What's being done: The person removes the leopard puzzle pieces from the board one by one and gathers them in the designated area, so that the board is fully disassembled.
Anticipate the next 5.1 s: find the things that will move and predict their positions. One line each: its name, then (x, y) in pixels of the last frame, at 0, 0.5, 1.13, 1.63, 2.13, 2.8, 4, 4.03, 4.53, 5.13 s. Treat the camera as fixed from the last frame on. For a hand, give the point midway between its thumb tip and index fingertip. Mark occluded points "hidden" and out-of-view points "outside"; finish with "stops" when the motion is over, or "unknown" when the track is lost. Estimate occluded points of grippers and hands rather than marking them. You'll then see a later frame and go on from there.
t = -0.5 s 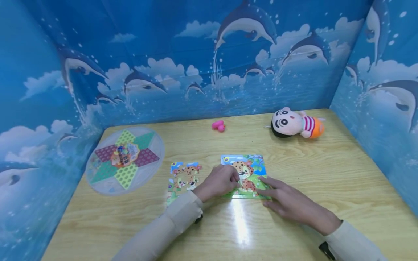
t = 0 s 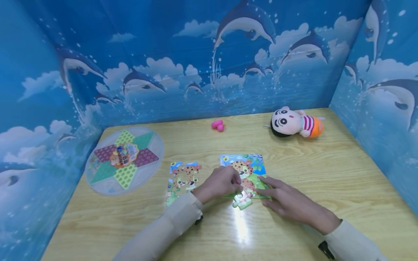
leopard body puzzle piece: (243, 199) (243, 199) (243, 199) (246, 199) (230, 194) (198, 197) (195, 204) stops
left hand: (241, 190) (238, 200) (238, 199) (240, 199) (223, 190) (194, 193) (203, 184) (205, 183) (234, 169) (250, 168)

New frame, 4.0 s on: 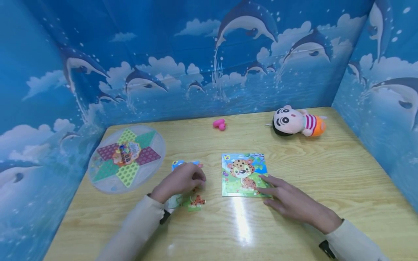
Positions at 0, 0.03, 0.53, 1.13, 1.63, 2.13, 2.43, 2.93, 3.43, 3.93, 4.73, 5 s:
blue sky corner puzzle piece: (257, 160) (257, 160) (257, 160) (257, 160) (257, 161) (257, 160) (256, 159) (246, 159) (227, 160) (211, 164) stops
left hand: (205, 183) (207, 181) (236, 168) (252, 167) (253, 168) (252, 166) (250, 165) (241, 163) (222, 164) (206, 167) (210, 165) (215, 167)

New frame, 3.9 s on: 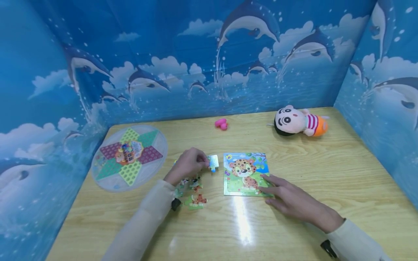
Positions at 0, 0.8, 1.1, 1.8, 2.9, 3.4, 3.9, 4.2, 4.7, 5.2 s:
blue-green edge puzzle piece: (260, 170) (260, 170) (260, 170) (260, 170) (259, 171) (259, 171) (251, 173) (236, 173) (218, 175) (213, 177)
left hand: (208, 166) (212, 164) (217, 166) (246, 174) (246, 173) (245, 173) (241, 170) (226, 170) (209, 175) (205, 179)

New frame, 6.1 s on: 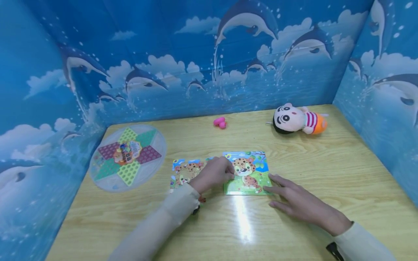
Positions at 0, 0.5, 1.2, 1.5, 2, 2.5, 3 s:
green corner puzzle piece: (261, 184) (261, 184) (261, 184) (262, 183) (262, 183) (260, 181) (237, 183)
left hand: (234, 177) (250, 183) (255, 184) (256, 182) (255, 181) (251, 178) (231, 178)

